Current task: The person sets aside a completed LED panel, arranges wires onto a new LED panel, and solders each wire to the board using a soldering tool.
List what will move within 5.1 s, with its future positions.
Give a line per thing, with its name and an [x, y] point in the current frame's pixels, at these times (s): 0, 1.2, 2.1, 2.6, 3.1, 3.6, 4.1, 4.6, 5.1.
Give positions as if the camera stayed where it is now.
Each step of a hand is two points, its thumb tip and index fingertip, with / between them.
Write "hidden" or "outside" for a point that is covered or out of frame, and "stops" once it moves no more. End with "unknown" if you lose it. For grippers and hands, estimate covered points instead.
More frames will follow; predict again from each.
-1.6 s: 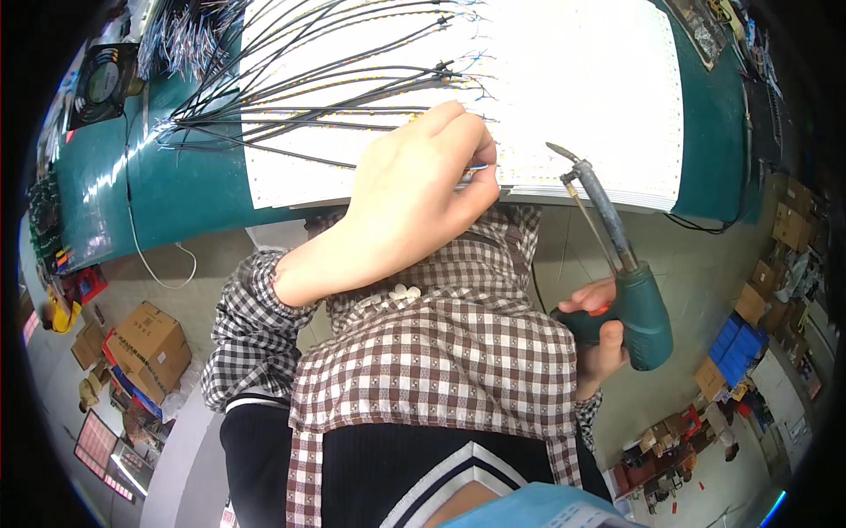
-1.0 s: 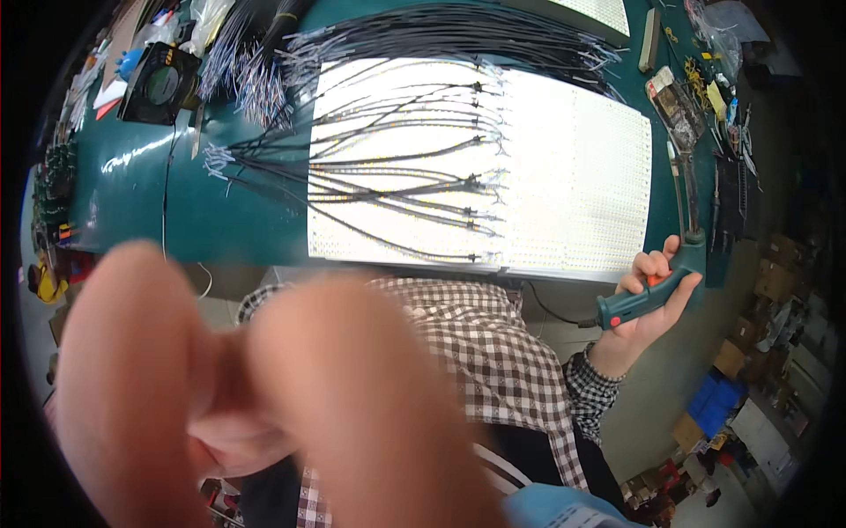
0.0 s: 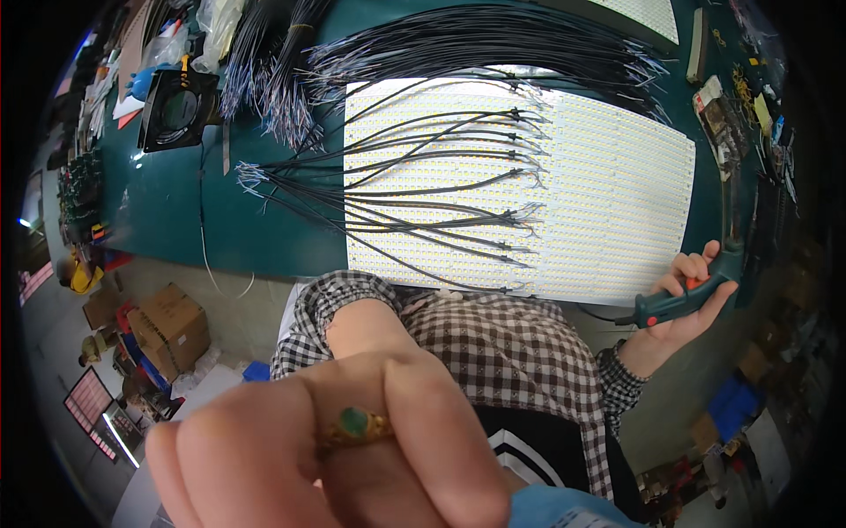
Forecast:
green soldering gun: [726, 261] [724, 265] [720, 252] [711, 239] [712, 245] [711, 234] [745, 253] [716, 270] [698, 324]
white LED panel with attached black wires: [529, 189] [529, 189] [521, 198] [516, 184] [520, 194] [500, 166] [402, 75] [562, 96] [513, 171]
left hand: outside/[350, 527] [340, 190]/[311, 143] [331, 263]/[333, 179] [305, 161]/[318, 110] [286, 213]/[300, 177] [301, 182]/[302, 167] unknown
right hand: [731, 291]/[710, 240] [730, 291]/[712, 243] [728, 273]/[705, 231] [720, 264]/[697, 221] [719, 271]/[695, 230] [719, 259]/[697, 215] [746, 277]/[737, 229] [716, 284]/[715, 252] [698, 340]/[699, 305]

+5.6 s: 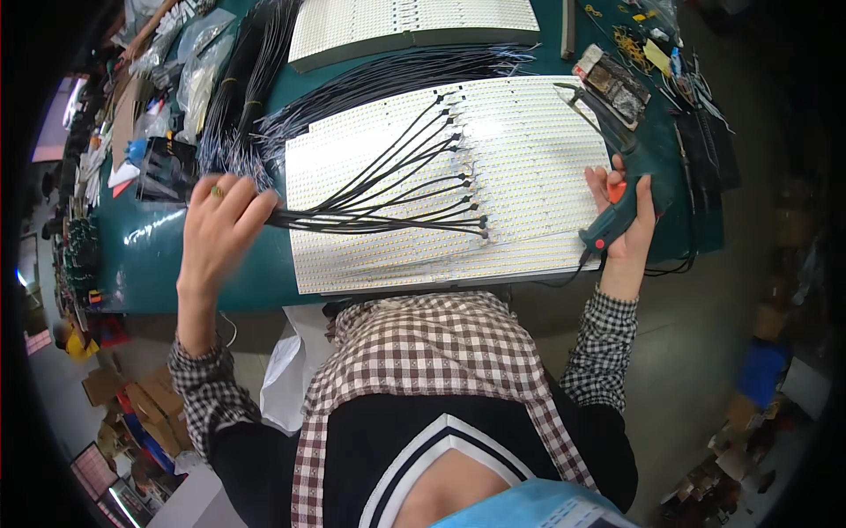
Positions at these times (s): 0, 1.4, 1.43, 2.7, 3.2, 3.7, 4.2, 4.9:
green soldering gun: [634, 182] [635, 214] [634, 213] [639, 214] [639, 213] [648, 217] [633, 212] [613, 221]
white LED panel with attached black wires: [456, 182] [449, 204] stops
left hand: [264, 214]/[269, 201] [426, 174]/[435, 161] [425, 176]/[434, 163] [433, 187]/[437, 172] [428, 187]/[437, 174] [437, 181]/[439, 172] [435, 179]/[437, 172] [445, 175]/[442, 169]
right hand: [646, 176]/[616, 159] [648, 240]/[613, 216] [648, 239]/[613, 215] [650, 237]/[618, 215] [651, 238]/[616, 216] [658, 245]/[621, 215] [641, 238]/[609, 215] [610, 252]/[592, 227]

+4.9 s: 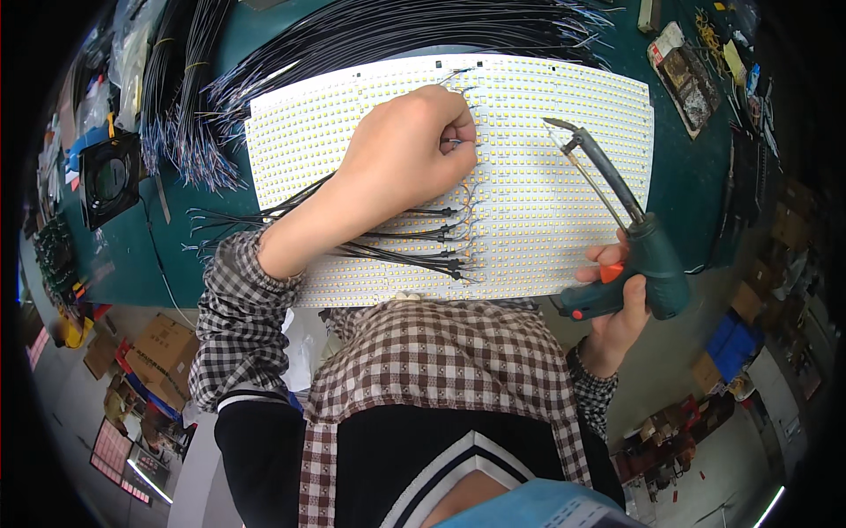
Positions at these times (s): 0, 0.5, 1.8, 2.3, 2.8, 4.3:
green soldering gun: [646, 240] [619, 245] [597, 247] [595, 246] [604, 247] [673, 219]
left hand: [465, 148]/[459, 138] [463, 150]/[458, 140] [457, 145]/[454, 138] [461, 150]/[456, 140] [462, 148]/[456, 139] [317, 241]/[308, 193]
right hand: [638, 281]/[620, 230] [604, 283]/[593, 242] [566, 283]/[567, 273] [562, 280]/[564, 275] [574, 284]/[570, 273] [679, 254]/[645, 202]

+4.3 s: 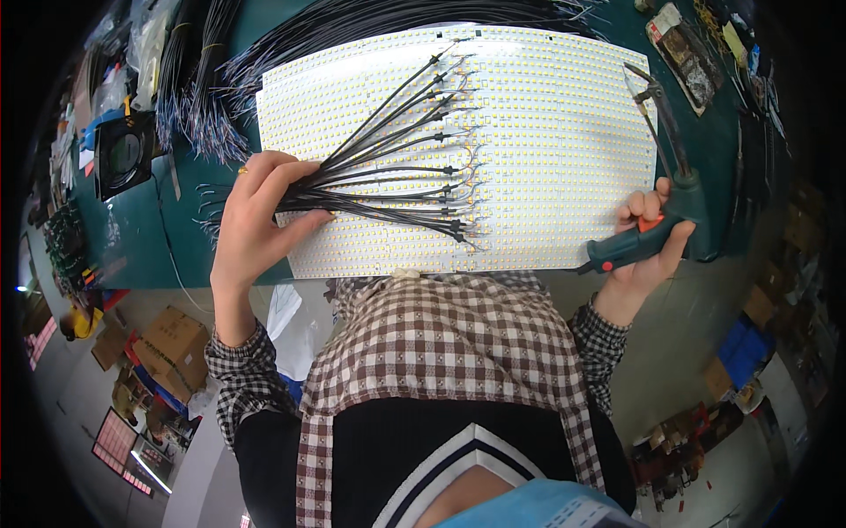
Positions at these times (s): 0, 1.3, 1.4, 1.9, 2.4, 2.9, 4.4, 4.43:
green soldering gun: [686, 197] [679, 181] [678, 185] [681, 193] [735, 215] [741, 176] [666, 138] [668, 141]
white LED panel with attached black wires: [465, 149] [463, 142] [459, 140] [451, 134] [323, 42] [306, 71] [443, 96] [441, 99]
left hand: [320, 215]/[312, 165] [263, 103]/[283, 62] [279, 71]/[304, 30] [281, 64]/[303, 31] [150, 47]/[149, 36] [286, 158]/[288, 160] [263, 136]/[243, 121] [264, 139]/[243, 121]
right hand: [694, 233]/[656, 180] [686, 214]/[651, 160] [686, 217]/[650, 163] [692, 227]/[656, 171] [734, 248]/[720, 190] [737, 205]/[718, 144] [681, 163]/[638, 137] [683, 165]/[641, 138]

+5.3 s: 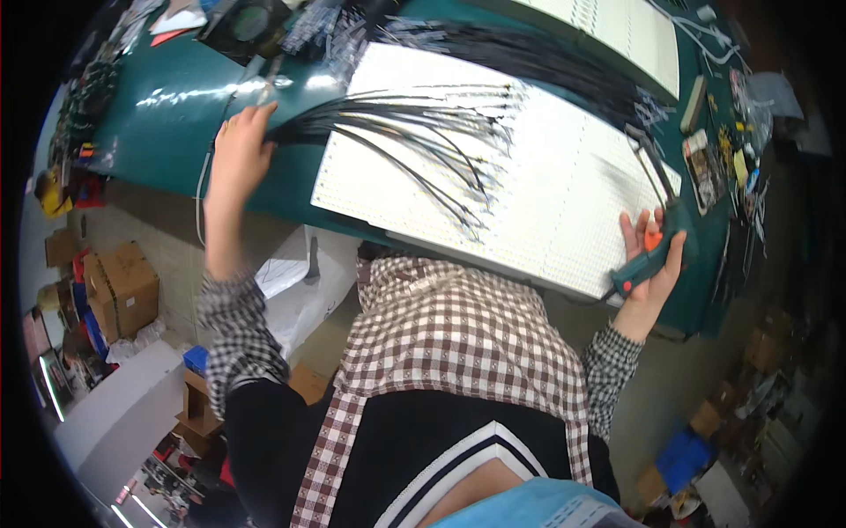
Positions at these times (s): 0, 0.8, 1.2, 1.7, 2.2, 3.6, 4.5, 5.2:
green soldering gun: [674, 220] [678, 227] [676, 227] [687, 223] [700, 217] [696, 240] [695, 243] [699, 253]
white LED panel with attached black wires: [500, 169] [485, 177] [458, 169] [182, 181] [177, 120] [190, 133] stops
left hand: [266, 136]/[270, 108] [376, 215]/[362, 192] [372, 215]/[346, 189] [120, 253]/[115, 244] [123, 173]/[126, 163] [526, 225]/[543, 169] [602, 97]/[605, 88] [620, 82]/[612, 67]
right hand: [682, 237]/[656, 213] [686, 240]/[664, 212] [684, 238]/[661, 208] [694, 235]/[672, 205] [709, 225]/[688, 200] [704, 246]/[684, 221] [700, 258]/[683, 232] [704, 269]/[687, 241]

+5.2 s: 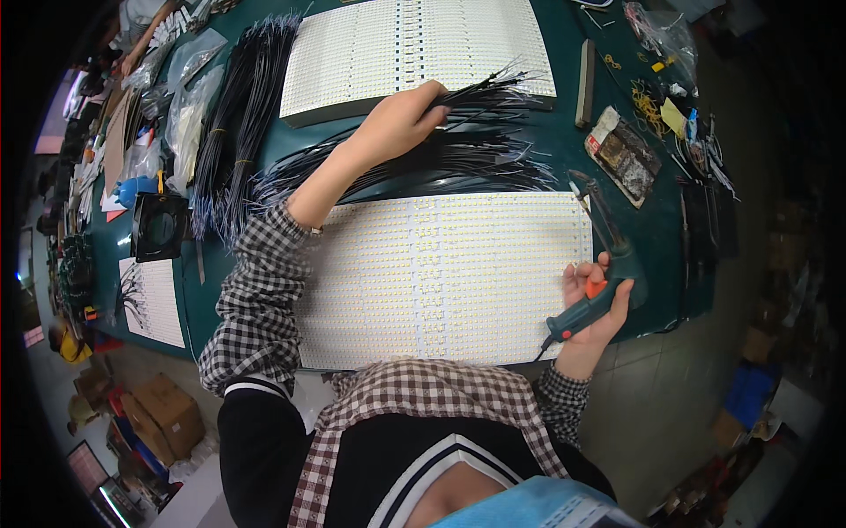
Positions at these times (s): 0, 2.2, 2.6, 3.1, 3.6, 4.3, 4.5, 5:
green soldering gun: [620, 265] [624, 258] [632, 259] [607, 258] [590, 250] [604, 252] [612, 258] [641, 265]
bunch of black wires: [403, 125] [141, 97] [418, 276] [400, 324] stops
single black wire: hidden hidden hidden [393, 294] [393, 294] [393, 274] [394, 272] [353, 275]
right hand: [631, 283]/[601, 256] [633, 271]/[605, 244] [643, 279]/[617, 248] [622, 284]/[584, 254] [599, 271]/[569, 248] [617, 275]/[581, 249] [626, 281]/[590, 253] [653, 295]/[616, 256]

